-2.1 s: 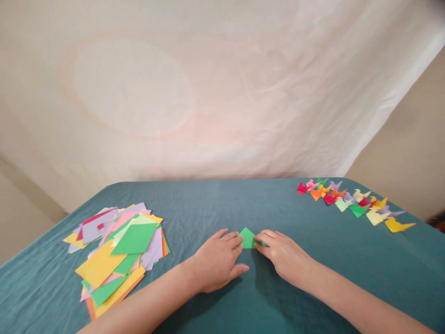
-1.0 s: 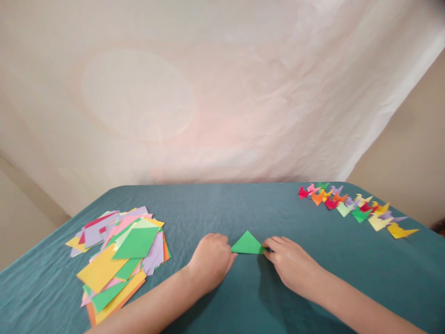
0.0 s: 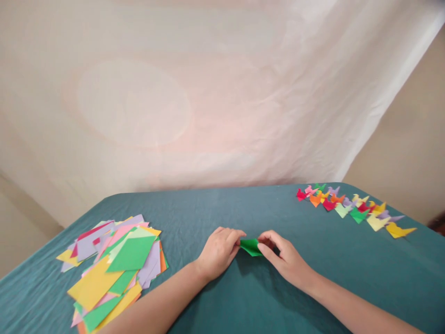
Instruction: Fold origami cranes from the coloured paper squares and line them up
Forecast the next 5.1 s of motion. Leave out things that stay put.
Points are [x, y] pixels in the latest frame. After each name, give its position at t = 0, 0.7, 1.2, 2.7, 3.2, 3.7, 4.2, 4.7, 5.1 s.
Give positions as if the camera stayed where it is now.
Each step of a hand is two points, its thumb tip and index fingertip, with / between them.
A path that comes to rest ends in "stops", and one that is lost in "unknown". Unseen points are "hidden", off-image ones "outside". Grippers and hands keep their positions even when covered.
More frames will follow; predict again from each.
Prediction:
left hand: [238, 245]/[246, 239] [246, 256]/[247, 260] [243, 259]/[247, 260] [243, 243]/[246, 242] [259, 270]/[263, 246] [264, 289]/[262, 251] unknown
right hand: [263, 246]/[261, 247] [268, 239]/[262, 230] [267, 247]/[255, 247] [263, 242]/[265, 253] [262, 240]/[263, 248] [262, 241]/[262, 243] [262, 242]/[259, 244] [261, 245]/[255, 242] [261, 246]/[254, 242]

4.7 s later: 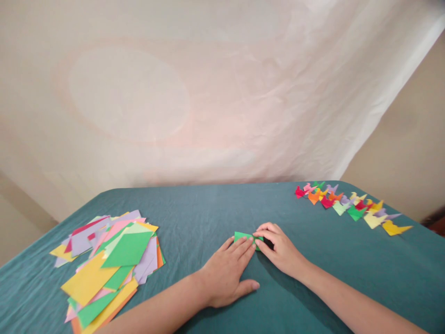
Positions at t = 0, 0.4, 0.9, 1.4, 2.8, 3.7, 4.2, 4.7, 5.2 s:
right hand: [259, 242]/[253, 238] [259, 242]/[252, 239] [261, 240]/[256, 239] [260, 242]/[253, 244] [263, 259]/[248, 249] [270, 257]/[263, 256] [271, 248]/[261, 252] [263, 255]/[259, 252] [263, 255]/[260, 252]

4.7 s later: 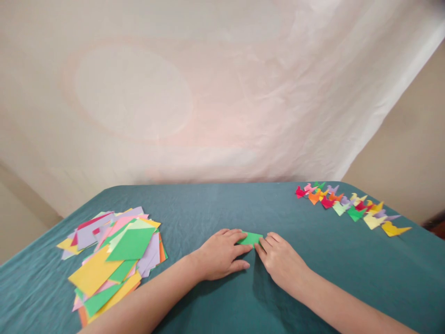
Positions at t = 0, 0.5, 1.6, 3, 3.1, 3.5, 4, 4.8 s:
left hand: [250, 268]/[254, 250] [245, 262]/[243, 249] [239, 244]/[238, 236] [238, 241]/[244, 241] [238, 240]/[243, 242] [235, 238]/[241, 238] [237, 241]/[243, 241] [246, 251]/[257, 239]
right hand: [263, 252]/[258, 249] [263, 252]/[259, 249] [263, 243]/[256, 239] [258, 243]/[256, 245] [258, 243]/[255, 242] [265, 243]/[255, 228] [261, 242]/[252, 236] [261, 240]/[256, 235]

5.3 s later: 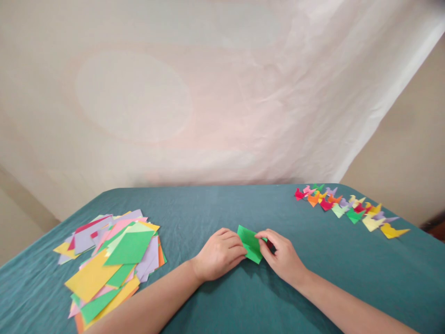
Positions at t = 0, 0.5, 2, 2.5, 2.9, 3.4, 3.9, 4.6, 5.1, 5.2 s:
left hand: [245, 255]/[248, 255] [242, 251]/[243, 254] [240, 244]/[241, 246] [237, 235]/[240, 228] [260, 279]/[256, 241] [257, 279]/[254, 244] unknown
right hand: [263, 243]/[256, 241] [262, 246]/[252, 245] [261, 248]/[257, 252] [258, 236]/[259, 245] [259, 236]/[260, 245] [259, 237]/[255, 234] [256, 242]/[250, 235] [257, 242]/[254, 233] stops

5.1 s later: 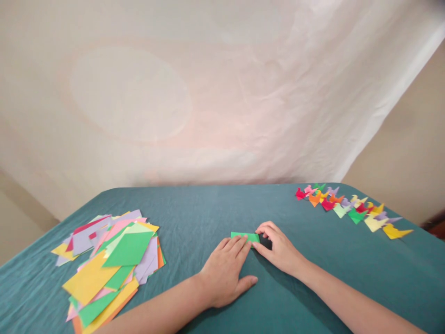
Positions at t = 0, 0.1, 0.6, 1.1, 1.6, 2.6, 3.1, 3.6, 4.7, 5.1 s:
right hand: [258, 243]/[256, 235] [258, 243]/[256, 236] [258, 247]/[253, 237] [259, 248]/[254, 239] [259, 247]/[255, 237] [259, 247]/[251, 241] [257, 252]/[244, 246] [256, 256]/[247, 248] [262, 246]/[251, 244] [261, 250]/[249, 245]

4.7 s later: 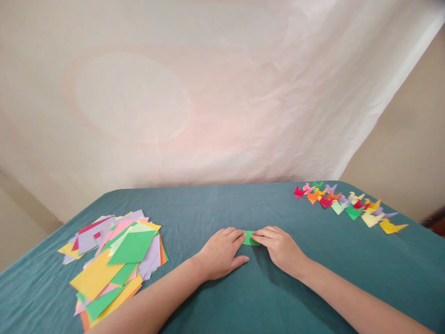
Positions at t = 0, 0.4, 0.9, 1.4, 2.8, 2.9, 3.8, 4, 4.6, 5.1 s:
green origami paper square: [248, 238] [247, 237] [244, 238] [243, 238] [247, 228] [247, 227] [242, 235] stops
left hand: [251, 261]/[249, 238] [250, 264]/[251, 245] [243, 258]/[235, 250] [236, 256]/[229, 252] [242, 231]/[242, 216] [243, 232]/[244, 219] [243, 233]/[246, 227] [242, 234]/[246, 223] [238, 235]/[245, 222] [238, 237]/[246, 223]
right hand: [261, 242]/[250, 241] [260, 246]/[249, 242] [258, 246]/[251, 244] [262, 246]/[253, 246] [250, 225]/[252, 232] [250, 227]/[251, 234] [255, 231]/[252, 229] [255, 232]/[252, 228] [253, 236]/[250, 229] [252, 236]/[250, 229]

